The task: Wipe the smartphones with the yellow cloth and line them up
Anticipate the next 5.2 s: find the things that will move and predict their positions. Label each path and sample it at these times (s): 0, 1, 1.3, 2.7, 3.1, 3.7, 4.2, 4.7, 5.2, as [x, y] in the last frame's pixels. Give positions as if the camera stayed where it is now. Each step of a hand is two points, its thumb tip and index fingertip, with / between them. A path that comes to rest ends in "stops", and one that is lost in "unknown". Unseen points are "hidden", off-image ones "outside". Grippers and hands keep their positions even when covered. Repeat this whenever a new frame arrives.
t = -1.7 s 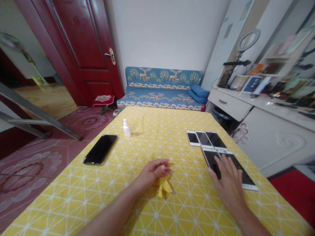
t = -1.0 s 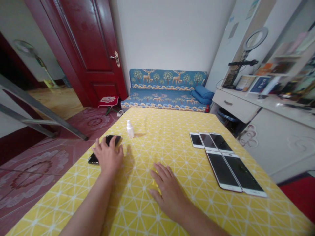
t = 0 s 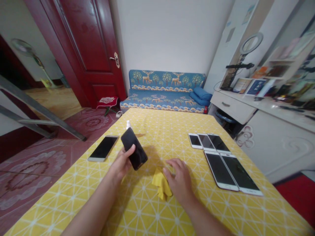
black smartphone: [134, 149] [149, 163] [151, 165] [149, 163] [148, 162] [152, 162] [155, 179] [160, 172] [161, 173]
yellow cloth: [162, 182] [175, 162] [181, 156] [189, 170] [190, 165] [156, 169] [164, 167] [166, 160] [152, 174]
left hand: [137, 145]/[136, 143] [145, 151]/[160, 154] [147, 152]/[163, 154] [146, 150]/[160, 152] [145, 150]/[159, 151] [146, 152]/[165, 162] [151, 156]/[169, 164] [156, 157]/[170, 162] unknown
right hand: [166, 168]/[165, 163] [178, 159]/[181, 153] [186, 160]/[185, 166] [189, 155]/[188, 157] [190, 156]/[191, 156] [145, 200]/[141, 177] [151, 181]/[157, 154] [155, 174]/[155, 155] [144, 198]/[136, 179]

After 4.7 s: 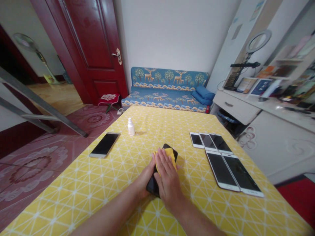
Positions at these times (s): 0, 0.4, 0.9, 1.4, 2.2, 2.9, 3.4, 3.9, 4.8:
black smartphone: [161, 170] [163, 171] [164, 171] [153, 160] [147, 161] [162, 157] [185, 164] [192, 164] [202, 163]
yellow cloth: [167, 159] [152, 172] [180, 160] [145, 176] [149, 164] [150, 206] stops
right hand: [157, 172]/[156, 153] [144, 195]/[137, 176] [186, 153]/[183, 145] [140, 199]/[135, 175] [154, 177]/[151, 159] [160, 172]/[163, 154] [165, 173]/[171, 159] [171, 169]/[172, 154] [187, 158]/[186, 152]

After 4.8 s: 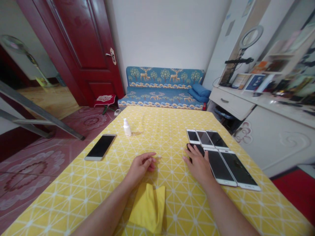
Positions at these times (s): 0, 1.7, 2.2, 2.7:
gold smartphone: [101, 147] [140, 148] [155, 158] [157, 157]
yellow cloth: [148, 206] [165, 173] [183, 156] [157, 165]
left hand: [154, 158]/[156, 154] [139, 148]/[145, 144] [150, 150]/[164, 155] [148, 154]/[163, 158]
right hand: [185, 156]/[184, 150] [173, 161]/[171, 164] [192, 149]/[187, 147] [146, 193]/[143, 166]

